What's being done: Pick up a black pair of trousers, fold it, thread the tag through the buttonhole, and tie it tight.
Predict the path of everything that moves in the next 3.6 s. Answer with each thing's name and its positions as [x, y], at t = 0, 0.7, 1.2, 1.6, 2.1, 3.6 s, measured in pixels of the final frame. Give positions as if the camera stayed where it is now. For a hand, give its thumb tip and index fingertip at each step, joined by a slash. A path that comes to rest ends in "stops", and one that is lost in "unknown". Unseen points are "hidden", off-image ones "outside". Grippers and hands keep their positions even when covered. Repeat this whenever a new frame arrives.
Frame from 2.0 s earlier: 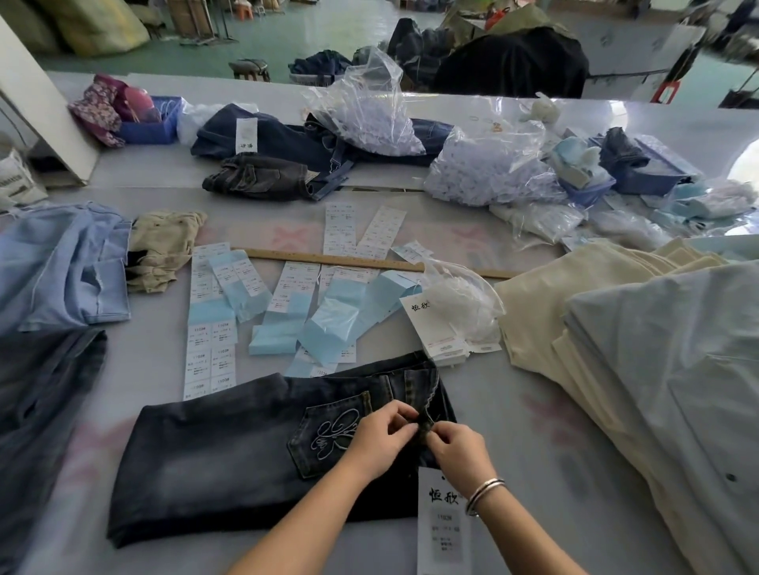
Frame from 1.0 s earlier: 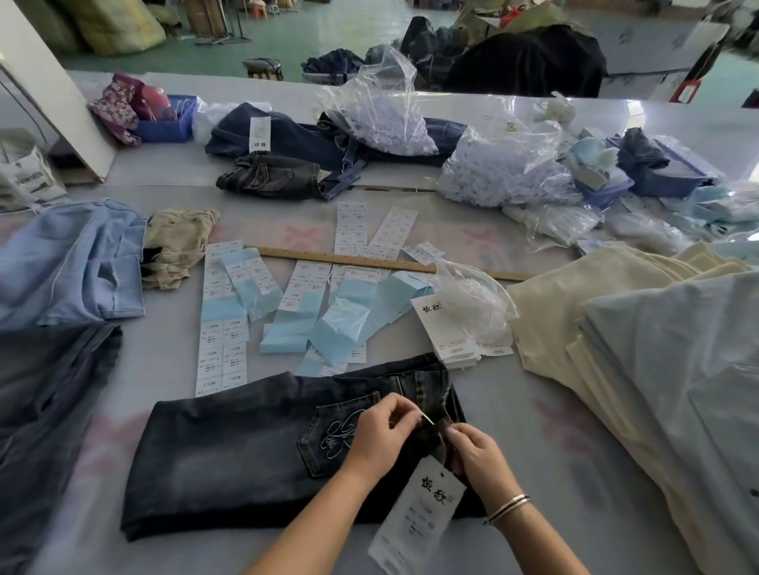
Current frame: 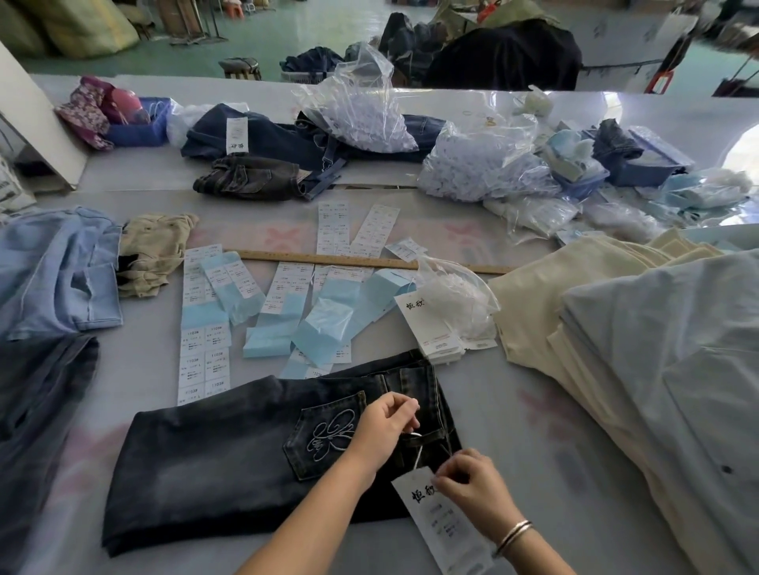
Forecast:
white hang tag: [441, 522] [396, 528] [377, 516] [412, 461] [410, 467] [411, 472]
white tag string: [417, 451] [404, 450] [394, 433] [427, 399] [424, 398] [427, 407]
left hand: [415, 401]/[418, 410] [406, 412]/[410, 413] [381, 408]/[387, 408] [406, 390]/[411, 390] [425, 404]/[417, 382] [426, 405]/[415, 390]
right hand: [430, 484]/[434, 485] [386, 487]/[385, 495] [396, 455]/[411, 476] [435, 394]/[432, 400] [425, 392]/[418, 401] [430, 404]/[426, 417]

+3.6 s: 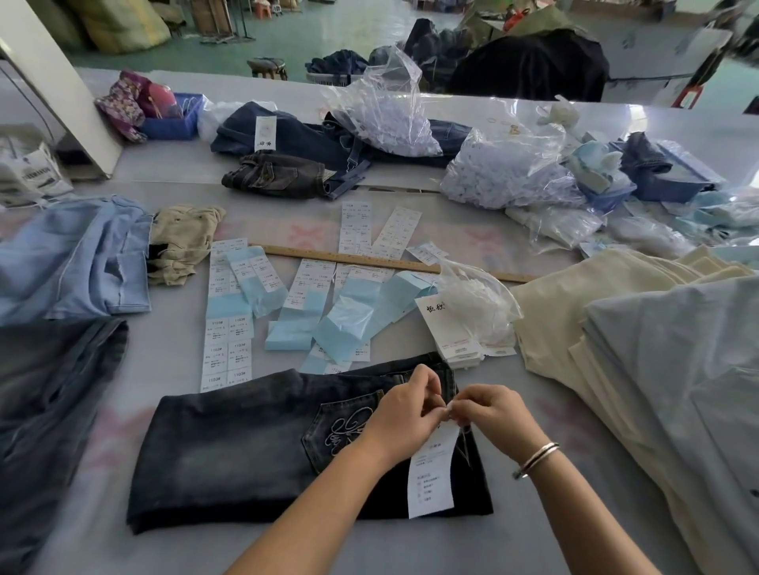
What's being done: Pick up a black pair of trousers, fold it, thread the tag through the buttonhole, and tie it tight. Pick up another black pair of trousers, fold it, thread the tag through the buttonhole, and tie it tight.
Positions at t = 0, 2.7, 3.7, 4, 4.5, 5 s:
black jeans with embroidered pocket: [299, 442] outside hidden hidden hidden hidden
faded black jeans with plain pocket: [47, 410] [47, 410] outside outside outside [56, 290]
left hand: [448, 407]/[439, 391] [343, 347]/[356, 353] outside outside outside outside
right hand: [452, 406]/[448, 418] [711, 242]/outside [43, 345]/[101, 326] outside [70, 353]/[95, 316] [354, 316]/[331, 275]

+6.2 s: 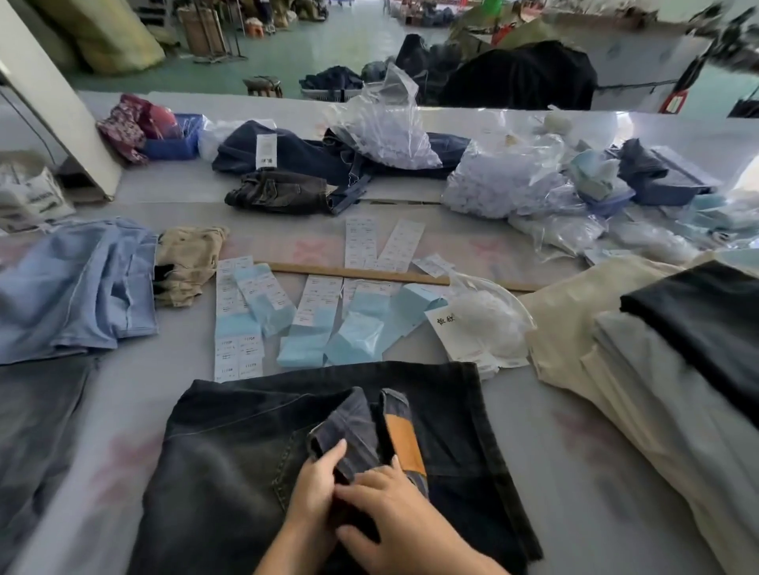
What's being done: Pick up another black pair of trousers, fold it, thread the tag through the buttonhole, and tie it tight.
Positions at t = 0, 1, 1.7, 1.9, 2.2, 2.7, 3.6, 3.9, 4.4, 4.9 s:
faded black jeans with plain pocket: [332, 468] [330, 482] [327, 483] [331, 485] [331, 486] [329, 489] [328, 478] [335, 468] stops
left hand: [351, 443]/[372, 460] [362, 433]/[369, 424] [366, 413]/[374, 426] [358, 414]/[373, 425] [360, 413]/[377, 424] [366, 406]/[376, 419] [415, 432]/[415, 416] [423, 481]/[393, 411] [421, 482]/[393, 411] [399, 405]/[394, 399]
right hand: [339, 518]/[326, 497] [422, 432]/[422, 408] [381, 432]/[376, 438] [392, 430]/[381, 441] [386, 434]/[376, 440] [395, 429]/[384, 435] [499, 452]/[486, 452] [456, 347]/[452, 344] [458, 335]/[454, 337] [447, 307]/[451, 319]

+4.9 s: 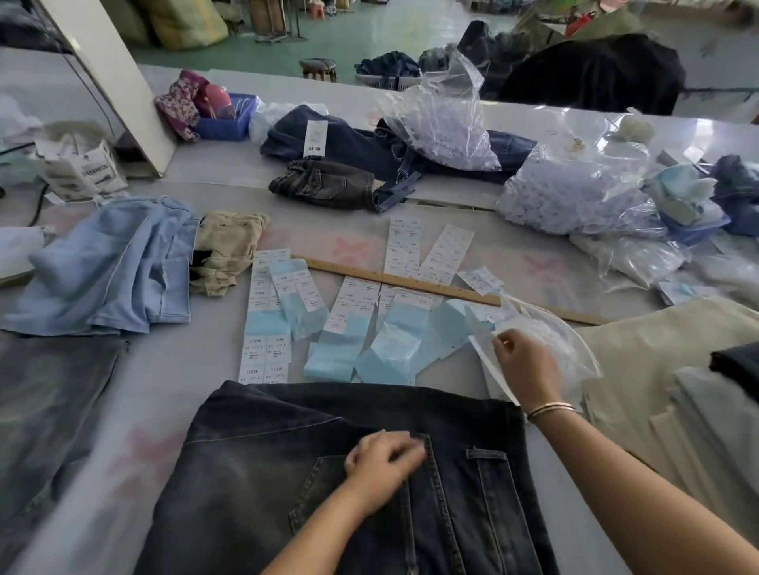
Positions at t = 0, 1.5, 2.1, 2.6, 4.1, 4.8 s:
white hang tag: [491, 368] [316, 392] [308, 371] [410, 427] [487, 426] [574, 332]
clear bag of tag strings: [551, 347] [551, 347] [551, 347] [551, 347] [550, 347] [568, 358]
small white sticker label: hidden hidden [391, 306] [404, 426] [467, 429] hidden
left hand: [433, 448]/[426, 436] [322, 359]/[329, 336] [317, 334]/[330, 343] [397, 355]/[430, 364] [471, 405]/[479, 399] [564, 326]/[556, 323]
right hand: [498, 339]/[500, 353] [342, 323]/[343, 330] [399, 313]/[395, 309] [411, 442]/[399, 429] [573, 327]/[572, 335] [563, 328]/[553, 322]

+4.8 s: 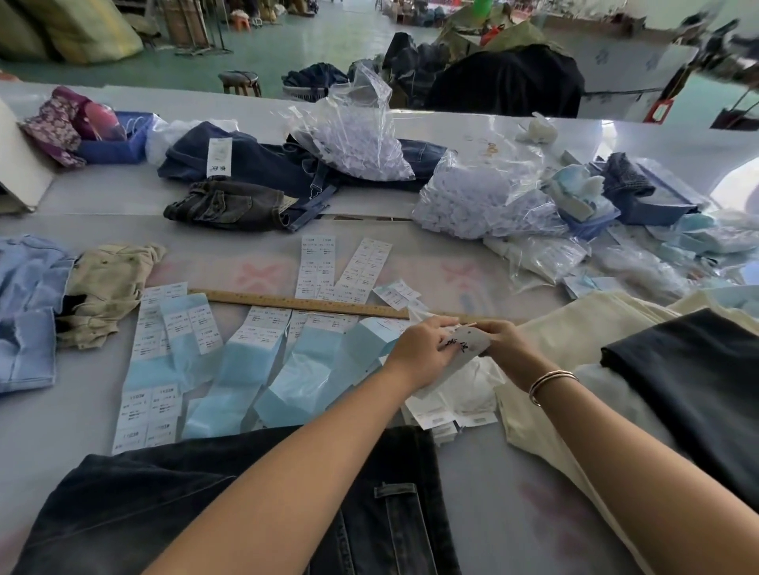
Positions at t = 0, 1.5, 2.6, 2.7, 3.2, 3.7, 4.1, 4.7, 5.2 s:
white hang tag: [457, 353] [400, 350] [263, 459] [272, 491] outside outside outside outside outside
white tag string: hidden hidden [346, 446] [321, 477] [347, 492] outside outside outside [381, 524]
clear bag of tag strings: [468, 373] [464, 353] [464, 371] stops
small white sticker label: hidden [396, 362] [261, 468] [270, 493] outside outside outside outside outside
left hand: [458, 342]/[454, 339] [410, 322]/[414, 329] [284, 413]/[286, 422] [294, 444]/[296, 452] [298, 497]/[317, 508] [319, 510]/[328, 529] [328, 520]/[331, 535] [335, 515]/[334, 529] [372, 544]/[367, 561]
right hand: [462, 343]/[452, 337] [425, 355]/[427, 365] [403, 441]/[386, 466] [397, 435]/[392, 466] [340, 497]/[333, 481] [333, 516]/[309, 529] [328, 533]/[317, 532] [350, 552]/[322, 538] [382, 520]/[369, 533]

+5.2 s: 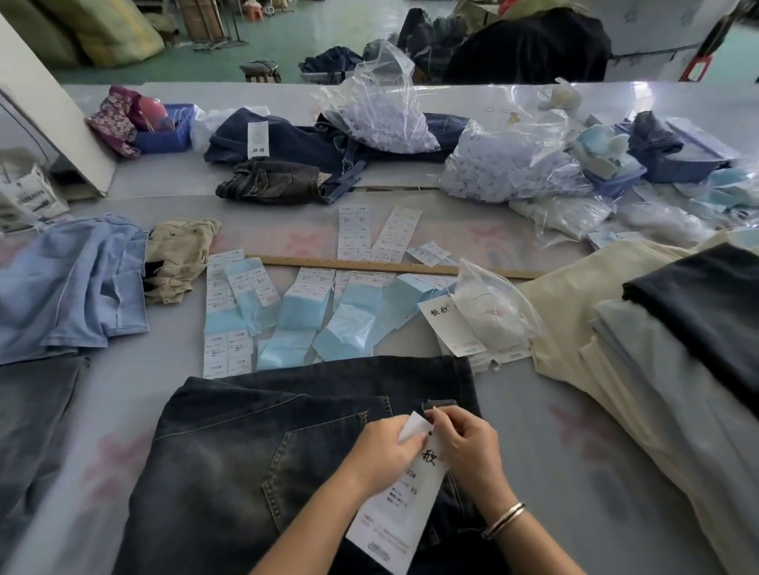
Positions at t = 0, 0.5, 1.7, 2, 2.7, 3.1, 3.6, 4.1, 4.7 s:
white hang tag: [400, 496] [451, 508] [445, 503] [448, 465] [473, 452] [463, 434] [462, 434] [453, 435] [443, 430]
white tag string: [432, 415] [467, 437] [433, 423] [426, 393] [441, 392] [444, 383] [441, 384] hidden hidden
small white sticker label: [400, 491] [448, 516] [443, 516] [445, 469] [475, 455] hidden hidden hidden hidden
left hand: [425, 428]/[422, 443] [433, 399]/[431, 383] [422, 388]/[426, 394] [410, 362]/[421, 376] [434, 383]/[436, 385] [437, 383]/[439, 379] [435, 383]/[437, 378] [432, 389]/[432, 381] [230, 427]/[194, 409]
right hand: [432, 414]/[423, 421] [460, 411]/[450, 420] [441, 418]/[435, 409] [473, 409]/[459, 382] [450, 382]/[448, 367] [445, 377]/[446, 365] [442, 376]/[444, 363] [436, 391]/[426, 376] [411, 363]/[401, 354]

